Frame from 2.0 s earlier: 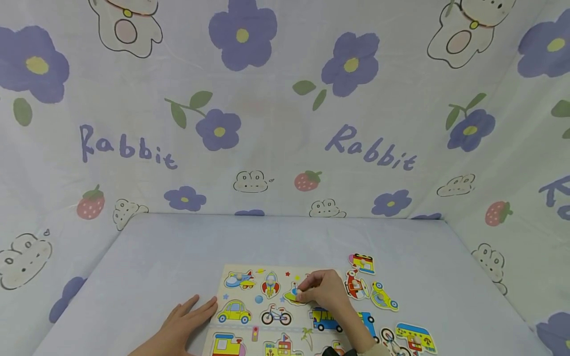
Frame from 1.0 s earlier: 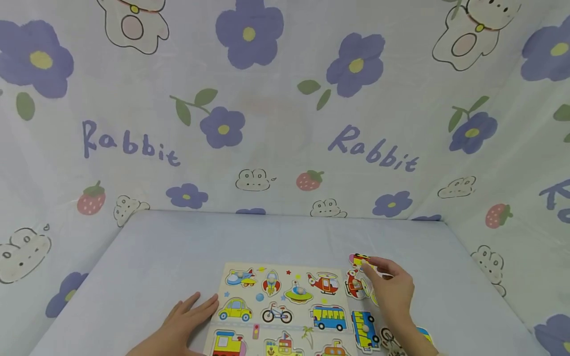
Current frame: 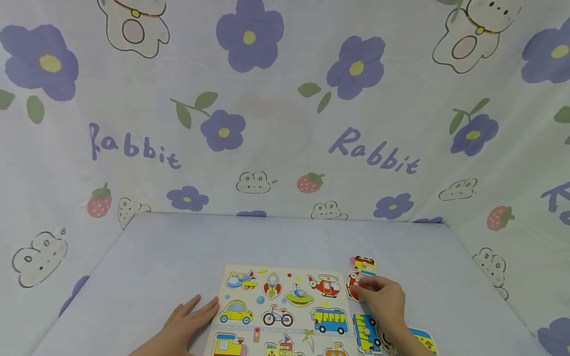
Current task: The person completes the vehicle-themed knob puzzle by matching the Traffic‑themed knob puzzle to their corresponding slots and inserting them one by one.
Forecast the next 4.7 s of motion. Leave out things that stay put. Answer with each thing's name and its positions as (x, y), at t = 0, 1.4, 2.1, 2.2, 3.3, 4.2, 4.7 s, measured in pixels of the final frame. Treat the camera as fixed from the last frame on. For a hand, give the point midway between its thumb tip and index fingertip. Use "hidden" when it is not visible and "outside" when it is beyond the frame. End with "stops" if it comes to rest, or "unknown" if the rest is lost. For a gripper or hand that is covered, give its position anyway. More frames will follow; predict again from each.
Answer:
red helicopter puzzle piece: (356, 288) (353, 277) (337, 279) (332, 280) (324, 286) stops
right hand: (355, 273) (352, 264) (339, 266) (336, 267) (324, 273) stops

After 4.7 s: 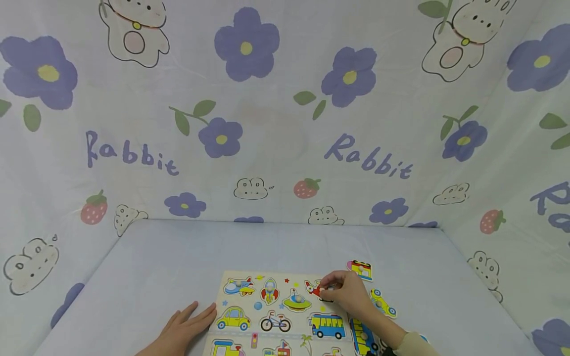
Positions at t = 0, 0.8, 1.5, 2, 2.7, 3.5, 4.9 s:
right hand: (322, 278) (322, 279) (322, 278) (327, 280) (371, 299) (373, 292) (372, 288)

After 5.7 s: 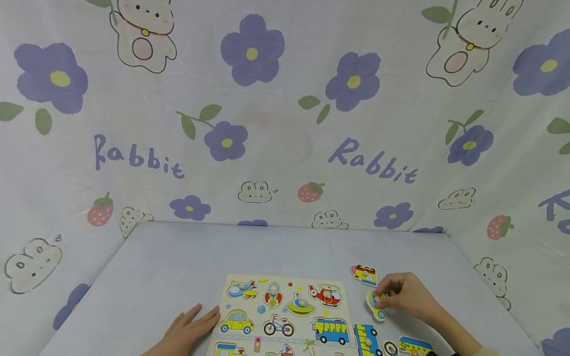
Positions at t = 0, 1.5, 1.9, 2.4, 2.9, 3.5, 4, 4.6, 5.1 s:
yellow car puzzle piece: (377, 305) (282, 307) (258, 317) (240, 322) (235, 324) stops
right hand: (371, 286) (290, 291) (269, 299) (253, 302) (249, 306) stops

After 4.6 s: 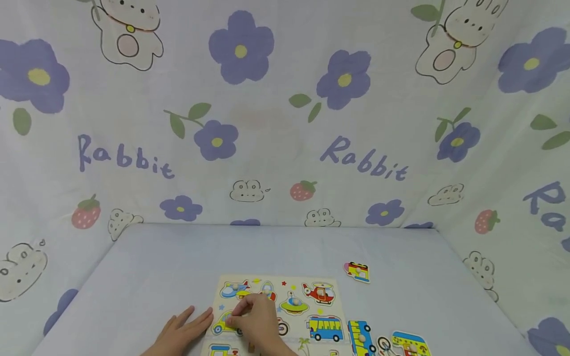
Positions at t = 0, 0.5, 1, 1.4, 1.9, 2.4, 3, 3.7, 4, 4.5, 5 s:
right hand: (240, 306) (240, 307) (240, 307) (240, 307) (240, 308) (239, 308) (239, 309) (352, 307) (376, 322) (384, 337) (385, 337)

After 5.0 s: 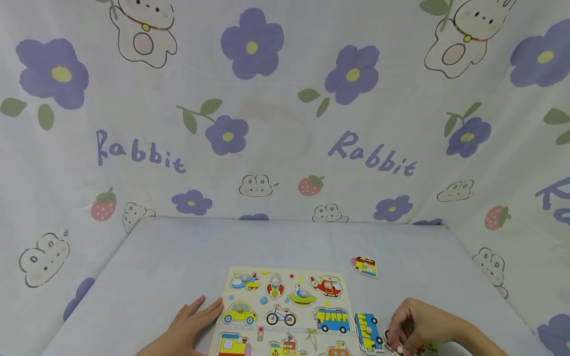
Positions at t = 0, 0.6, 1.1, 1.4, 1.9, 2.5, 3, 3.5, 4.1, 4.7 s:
bicycle puzzle piece: (400, 348) (399, 343) (390, 329) (376, 316) (334, 297) (290, 312) (283, 316) stops
right hand: (391, 331) (391, 322) (381, 309) (370, 299) (335, 287) (294, 297) (285, 300) stops

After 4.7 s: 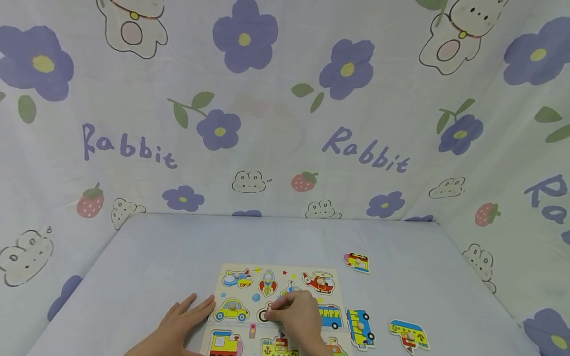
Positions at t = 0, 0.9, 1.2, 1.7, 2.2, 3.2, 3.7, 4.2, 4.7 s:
right hand: (274, 298) (274, 298) (279, 300) (349, 296) (361, 312) (358, 313) (360, 311) stops

